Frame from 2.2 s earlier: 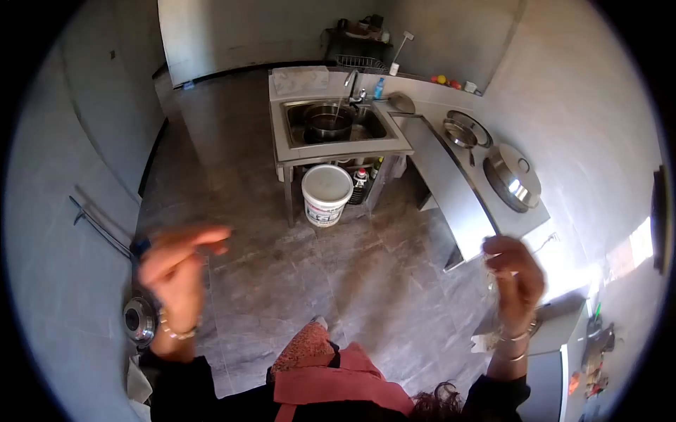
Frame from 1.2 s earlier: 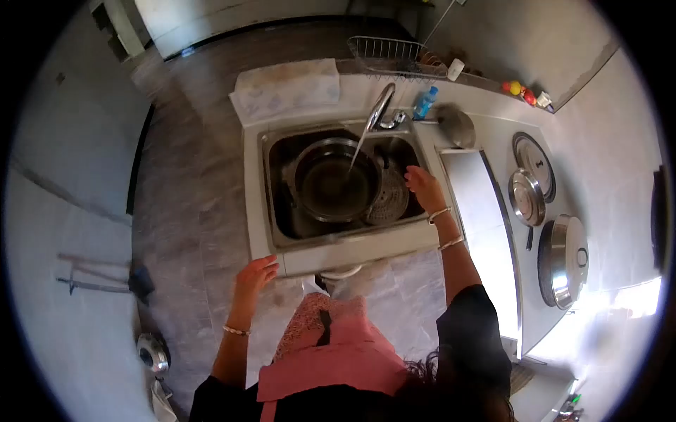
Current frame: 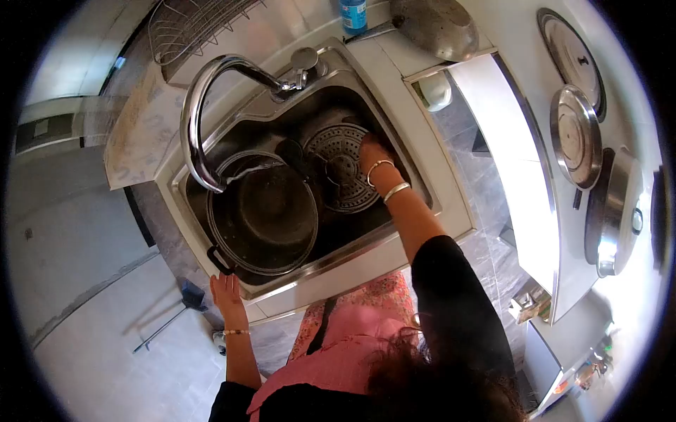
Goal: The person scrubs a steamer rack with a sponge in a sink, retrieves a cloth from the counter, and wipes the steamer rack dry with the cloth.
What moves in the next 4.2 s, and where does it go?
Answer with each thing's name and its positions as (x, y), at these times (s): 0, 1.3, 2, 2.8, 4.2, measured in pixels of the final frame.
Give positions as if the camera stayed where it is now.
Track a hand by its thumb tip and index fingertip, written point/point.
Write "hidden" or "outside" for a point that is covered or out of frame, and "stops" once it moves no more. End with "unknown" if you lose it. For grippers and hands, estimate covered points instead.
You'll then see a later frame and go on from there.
round perforated metal steamer rack: (340, 168) (269, 262) (231, 233) (229, 233) (252, 221)
small gray scouring sponge: hidden (332, 140) (308, 200) (285, 198) (207, 218)
left hand: (215, 277)/(214, 274) (223, 297)/(232, 284) (210, 272)/(210, 263) (207, 268)/(204, 252) (233, 257)/(226, 237)
right hand: (366, 158)/(370, 142) (347, 216)/(344, 199) (317, 209)/(316, 193) (288, 207)/(284, 198) (212, 220)/(202, 215)

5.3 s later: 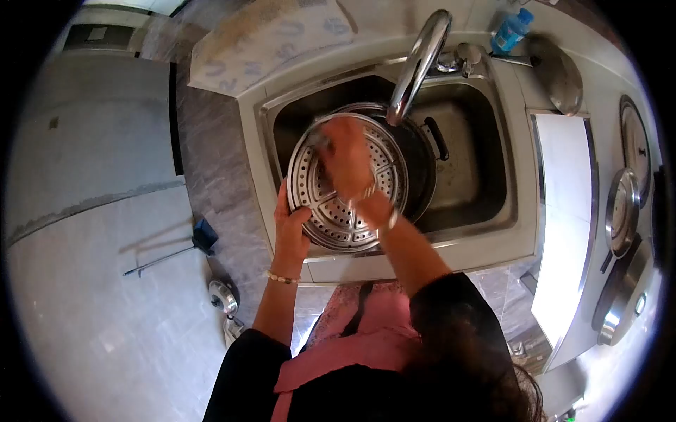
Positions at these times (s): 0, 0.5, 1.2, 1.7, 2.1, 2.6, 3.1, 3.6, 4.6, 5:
round perforated metal steamer rack: (348, 183) (340, 168) (339, 172) (346, 179) (347, 174) (343, 182) (349, 178) (347, 181) (350, 174) (349, 175)
small gray scouring sponge: (318, 140) (292, 193) (305, 186) (316, 164) (308, 162) (329, 145) (294, 187) (335, 131) (296, 182) (296, 173)
left hand: (308, 207)/(294, 173) (302, 209)/(288, 174) (301, 219)/(284, 184) (307, 223)/(294, 186) (306, 223)/(293, 185) (307, 228)/(291, 194) (305, 226)/(292, 191) (306, 230)/(291, 192) (299, 204)/(289, 170) (299, 214)/(287, 175)
right hand: (324, 143)/(323, 131) (311, 189)/(303, 172) (319, 184)/(318, 171) (322, 170)/(323, 147) (319, 163)/(315, 147) (334, 150)/(334, 133) (306, 202)/(294, 190) (345, 135)/(344, 111) (306, 194)/(300, 179) (310, 177)/(302, 157)

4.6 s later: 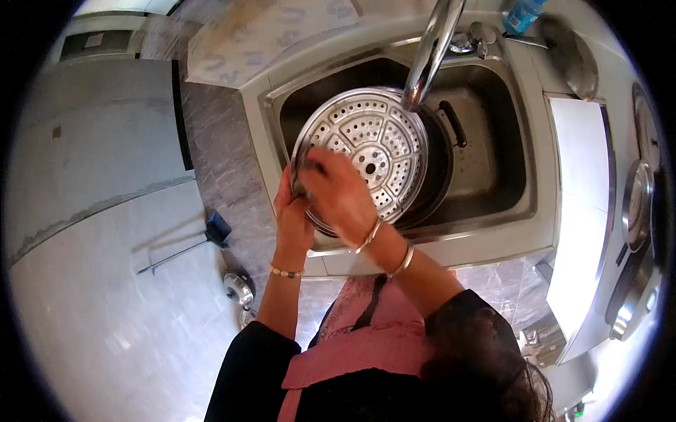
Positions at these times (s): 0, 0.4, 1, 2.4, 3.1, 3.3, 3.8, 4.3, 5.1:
round perforated metal steamer rack: (362, 162) (361, 164) (350, 172) (359, 176) (339, 170) (339, 177) (345, 185) (339, 182) (316, 191)
small gray scouring sponge: (304, 174) (304, 164) (341, 128) (287, 169) (307, 163) (340, 115) (279, 184) (289, 164) (306, 135)
left hand: (310, 196)/(297, 160) (309, 206)/(295, 166) (310, 219)/(292, 182) (305, 220)/(295, 184) (291, 219)/(284, 180) (292, 226)/(283, 188) (286, 222)/(281, 181) (278, 229)/(274, 190) (275, 235)/(266, 202)
right hand: (316, 186)/(309, 170) (319, 168)/(309, 147) (346, 128)/(349, 116) (294, 171)/(293, 153) (307, 168)/(311, 146) (335, 119)/(349, 98) (288, 190)/(280, 171) (281, 203)/(273, 191) (314, 142)/(313, 128)

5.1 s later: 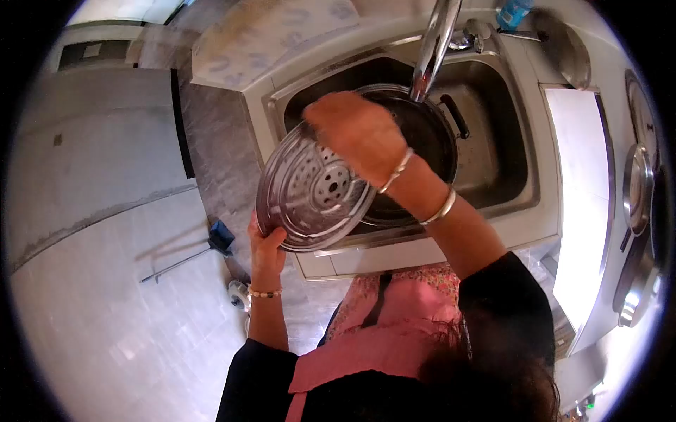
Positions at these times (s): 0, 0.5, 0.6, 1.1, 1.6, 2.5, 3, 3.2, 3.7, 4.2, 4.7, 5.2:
round perforated metal steamer rack: (321, 185) (324, 183) (328, 185) (324, 189) (330, 185) (330, 191) (347, 174) (352, 170) (345, 173) (340, 168) (335, 164) (357, 167)
small gray scouring sponge: (312, 128) (331, 115) (330, 122) (356, 124) (351, 122) (340, 120) (310, 169) (300, 168) (335, 172) (356, 194) (359, 189) (315, 195)
left hand: (281, 229)/(273, 197) (271, 234)/(259, 195) (275, 230)/(268, 192) (274, 235)/(258, 197) (270, 230)/(263, 198) (274, 225)/(268, 188) (288, 196)/(281, 169) (287, 198)/(282, 169) (287, 202)/(276, 174) (283, 202)/(276, 177) (273, 201)/(282, 179) (280, 202)/(294, 183)
right hand: (320, 133)/(318, 121) (338, 124)/(334, 103) (327, 127)/(333, 110) (355, 125)/(355, 112) (294, 160)/(289, 148) (344, 125)/(339, 105) (307, 208)/(302, 196) (314, 177)/(308, 165) (339, 186)/(333, 170) (353, 215)/(346, 199) (359, 201)/(355, 190) (323, 223)/(311, 208)

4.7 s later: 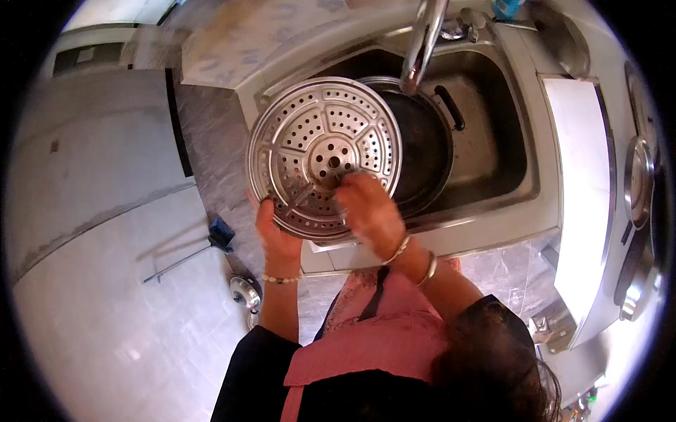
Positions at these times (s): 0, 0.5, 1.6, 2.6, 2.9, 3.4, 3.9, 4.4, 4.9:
round perforated metal steamer rack: (326, 159) (349, 161) (320, 148) (305, 154) (311, 151) (312, 155) (309, 154) (309, 152) (319, 153)
small gray scouring sponge: (351, 185) (306, 192) (331, 148) (301, 174) (319, 177) (340, 176) (396, 128) (343, 172) (313, 190)
left hand: (265, 199)/(274, 176) (273, 200)/(286, 180) (266, 194)/(264, 174) (262, 198)/(250, 180) (268, 198)/(261, 177) (270, 201)/(264, 180) (272, 201)/(252, 179) (268, 197)/(252, 177) (267, 201)/(266, 179)
right hand: (351, 196)/(346, 186) (315, 219)/(302, 205) (344, 181)/(333, 154) (310, 189)/(299, 174) (337, 186)/(328, 174) (338, 181)/(333, 171) (392, 136)/(391, 129) (349, 179)/(346, 162) (325, 209)/(316, 188)

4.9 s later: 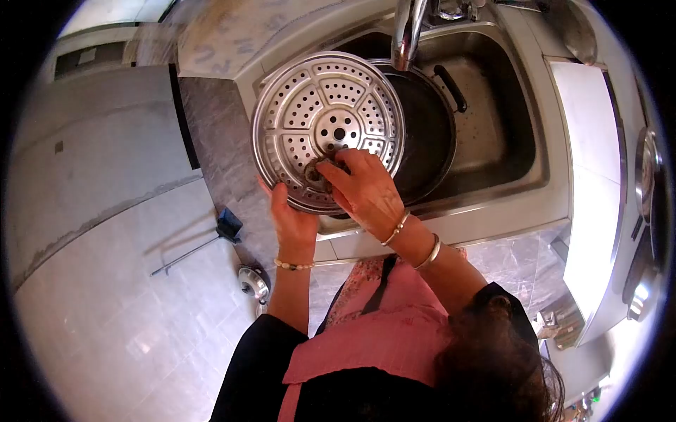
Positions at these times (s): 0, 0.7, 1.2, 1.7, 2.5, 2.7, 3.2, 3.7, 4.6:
round perforated metal steamer rack: (331, 133) (319, 126) (310, 120) (324, 114) (339, 109) (327, 107) (311, 116) (311, 119) (341, 138)
small gray scouring sponge: (325, 169) (350, 139) (389, 129) (337, 158) (352, 166) (361, 157) (403, 100) (359, 146) (281, 155)
left hand: (277, 182)/(276, 161) (271, 182)/(277, 157) (269, 170)/(253, 150) (276, 161)/(267, 141) (291, 163)/(301, 141) (288, 160)/(297, 139) (273, 168)/(280, 149) (267, 166)/(277, 147) (283, 182)/(295, 160)
right hand: (338, 189)/(328, 166) (362, 155)/(358, 141) (399, 133)/(393, 126) (355, 173)/(350, 152) (363, 185)/(356, 168) (366, 179)/(362, 166) (413, 115)/(410, 110) (367, 169)/(368, 150) (307, 177)/(295, 156)

